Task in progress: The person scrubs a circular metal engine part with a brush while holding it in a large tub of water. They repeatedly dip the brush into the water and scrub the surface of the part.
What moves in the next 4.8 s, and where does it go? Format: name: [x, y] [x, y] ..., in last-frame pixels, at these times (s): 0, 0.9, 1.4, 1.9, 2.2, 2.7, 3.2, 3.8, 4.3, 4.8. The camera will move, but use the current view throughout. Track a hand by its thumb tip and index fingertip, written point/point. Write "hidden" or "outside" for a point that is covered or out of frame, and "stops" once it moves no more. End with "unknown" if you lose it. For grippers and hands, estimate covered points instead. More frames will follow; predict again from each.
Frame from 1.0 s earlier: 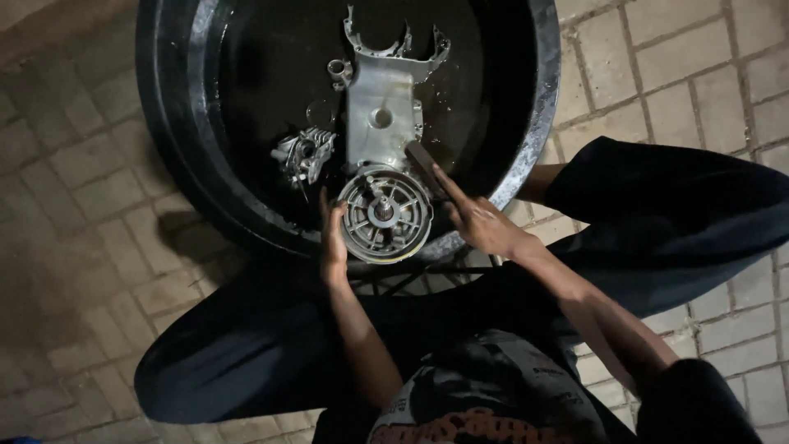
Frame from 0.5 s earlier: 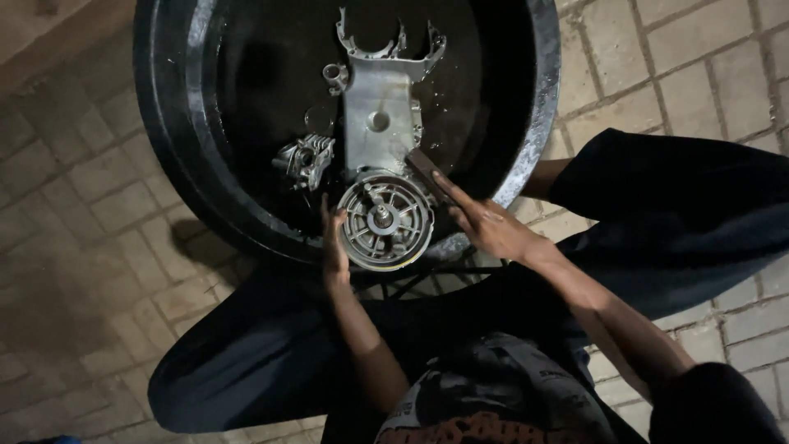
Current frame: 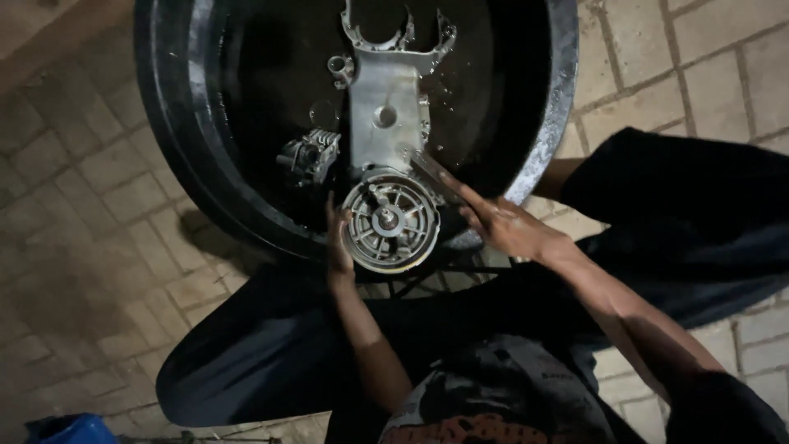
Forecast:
long-handled scrub brush: [438, 179] [445, 172] [420, 159] [420, 164] [406, 155] [406, 162] [414, 163] [431, 178] stops
right hand: [462, 217]/[449, 176] [477, 207]/[468, 158] [450, 202]/[430, 163] [451, 208]/[430, 167] [435, 201]/[417, 162] [425, 204]/[407, 166] [434, 197]/[422, 165] [462, 215]/[439, 176] [465, 220]/[440, 173] [468, 233]/[444, 181]

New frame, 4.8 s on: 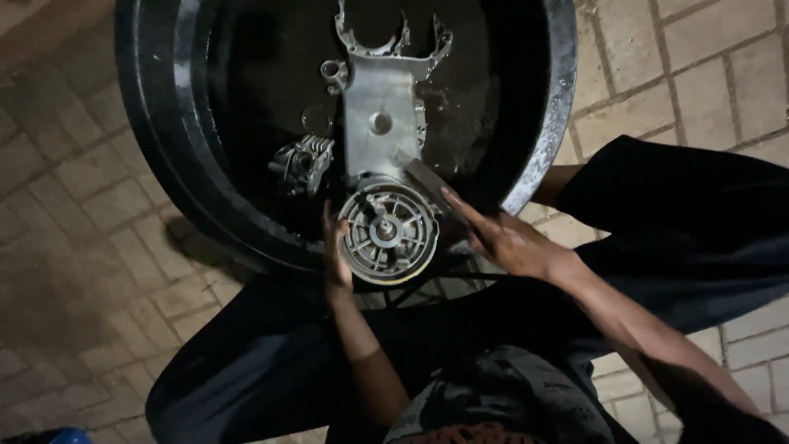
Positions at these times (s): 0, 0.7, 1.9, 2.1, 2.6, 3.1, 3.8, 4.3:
long-handled scrub brush: [433, 187] [397, 155] [426, 189] [401, 163] [407, 172] [399, 162] [432, 194] [420, 185]
right hand: [467, 246]/[441, 193] [438, 206]/[409, 165] [471, 252]/[444, 194] [450, 227]/[416, 172] [454, 233]/[421, 177] [457, 236]/[415, 175] [476, 262]/[444, 200] [469, 249]/[430, 188]

